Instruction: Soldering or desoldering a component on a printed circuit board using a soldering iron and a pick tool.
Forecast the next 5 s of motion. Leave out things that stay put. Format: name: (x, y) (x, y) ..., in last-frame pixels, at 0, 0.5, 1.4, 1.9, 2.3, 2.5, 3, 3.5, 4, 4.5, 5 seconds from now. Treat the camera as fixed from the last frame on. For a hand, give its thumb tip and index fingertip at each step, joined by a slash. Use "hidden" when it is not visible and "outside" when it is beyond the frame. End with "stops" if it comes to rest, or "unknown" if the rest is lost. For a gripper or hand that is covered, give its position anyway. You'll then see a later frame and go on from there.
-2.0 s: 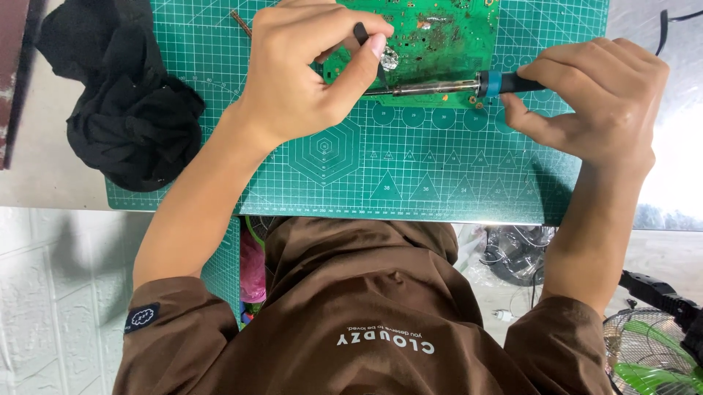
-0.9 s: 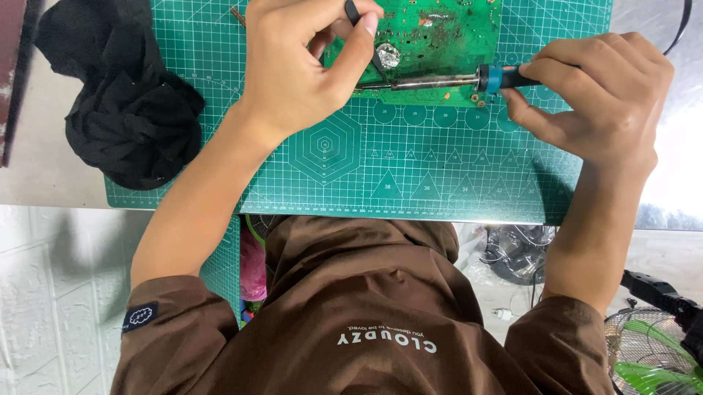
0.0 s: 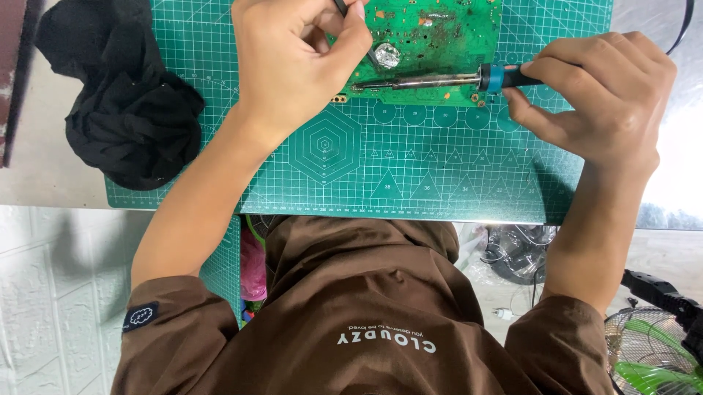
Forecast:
left hand: (358, 1)/(352, 33) (357, 4)/(356, 34) outside/(344, 17) unknown
right hand: (500, 90)/(527, 68) (498, 92)/(527, 68) (499, 89)/(527, 69) (499, 93)/(527, 68) (499, 93)/(526, 69) (499, 91)/(528, 69) (498, 93)/(526, 67) (498, 94)/(527, 68) (499, 91)/(528, 69) (498, 86)/(525, 75) (492, 86)/(517, 84)

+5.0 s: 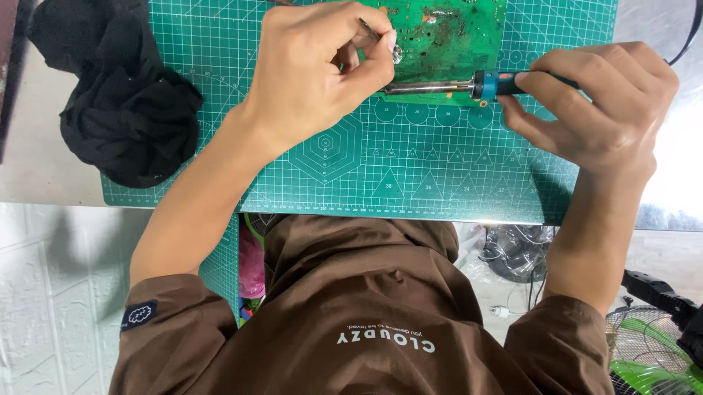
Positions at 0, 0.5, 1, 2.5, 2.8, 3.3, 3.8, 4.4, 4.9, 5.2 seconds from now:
soldering iron with teal and black handle: (487, 84) (486, 84) (497, 81) (529, 72) stops
black tweezers: (371, 34) (360, 19) (367, 33) (371, 55) (369, 35) stops
left hand: (386, 37)/(380, 54) (376, 20)/(367, 37) (379, 35)/(373, 54) (376, 54)/(381, 65) (381, 37)/(365, 60) (383, 30)/(358, 59) (384, 22)/(354, 56) (384, 20)/(349, 57) (381, 13)/(347, 55) (382, 13)/(367, 29)
right hand: (496, 85)/(523, 82) (495, 89)/(521, 81) (504, 93)/(532, 72) (537, 76)/(562, 61) stops

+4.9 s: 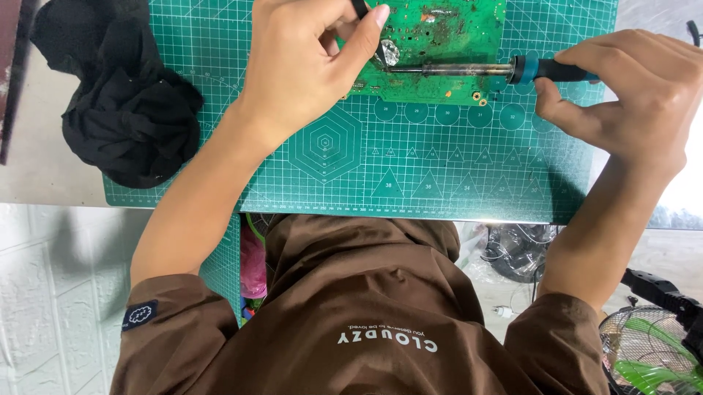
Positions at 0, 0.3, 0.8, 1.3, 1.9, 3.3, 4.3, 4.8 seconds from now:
black tweezers: (370, 27) (370, 27) (368, 32) (342, 14) (368, 24) (379, 40) (378, 57) (366, 37)
left hand: (381, 11)/(347, 54) (382, 11)/(367, 28) (379, 28)/(373, 42) (351, 17)/(365, 13) (387, 37)/(369, 31) (401, 53)/(378, 56) (406, 70)/(398, 68) (391, 43)/(346, 75)

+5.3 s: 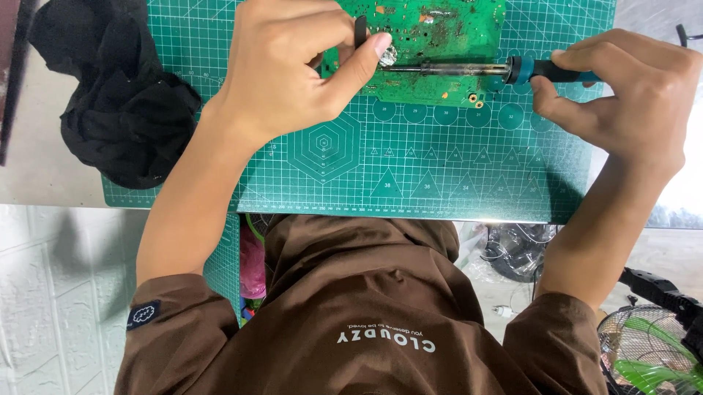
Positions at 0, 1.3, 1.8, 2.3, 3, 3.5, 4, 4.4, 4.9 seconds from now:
black tweezers: (361, 34) (355, 34) (346, 15) (343, 16) (372, 42) (360, 30) (366, 42) (357, 35) (359, 35)
left hand: (383, 35)/(337, 74) outside/(314, 46) outside/(331, 30) outside/(333, 29) (396, 57)/(356, 81) (389, 34)/(361, 59) (395, 49)/(350, 78) (385, 44)/(352, 68) (386, 43)/(350, 68)

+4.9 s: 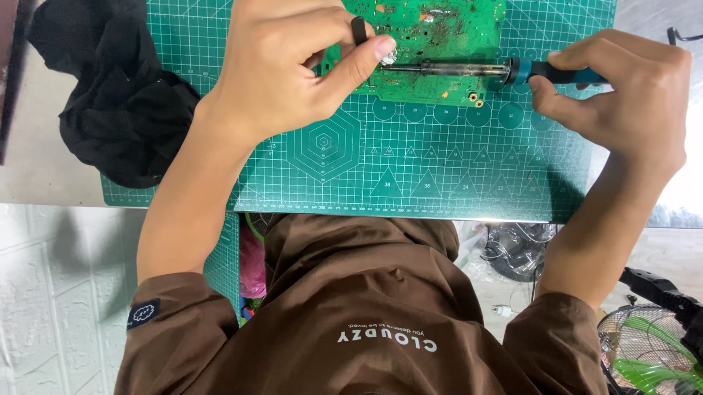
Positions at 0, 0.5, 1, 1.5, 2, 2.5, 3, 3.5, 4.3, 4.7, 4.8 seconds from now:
black tweezers: (360, 33) (358, 29) (348, 23) (334, 9) (364, 47) (361, 52) (359, 52) (359, 43) stops
left hand: (387, 42)/(352, 67) (382, 35)/(337, 59) (372, 26)/(334, 52) (359, 11)/(318, 50) (386, 55)/(333, 82) (379, 58)/(332, 80) (377, 60)/(330, 81) (376, 50)/(326, 77) stops

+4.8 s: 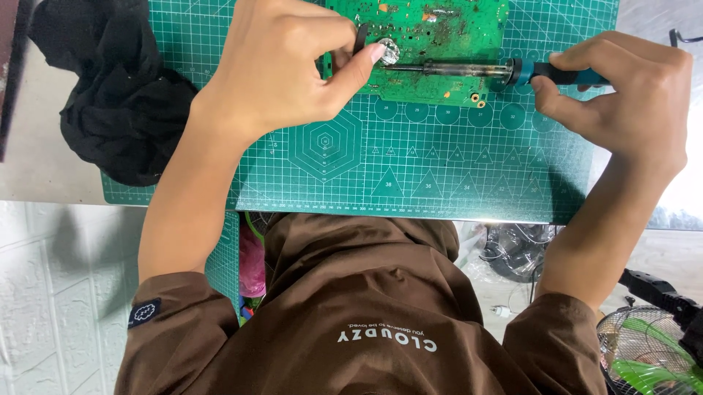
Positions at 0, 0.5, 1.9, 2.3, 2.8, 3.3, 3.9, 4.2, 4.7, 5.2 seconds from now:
black tweezers: (360, 39) (355, 28) (360, 35) (361, 37) (362, 33) (361, 32) (338, 6) (341, 11) (347, 21) (368, 63)
left hand: (378, 48)/(329, 78) (373, 35)/(328, 70) (381, 45)/(332, 76) (381, 47)/(336, 77) (380, 45)/(333, 77) (376, 46)/(329, 75) (354, 5)/(304, 54) outside/(316, 26) (375, 27)/(340, 55) (393, 65)/(378, 60)

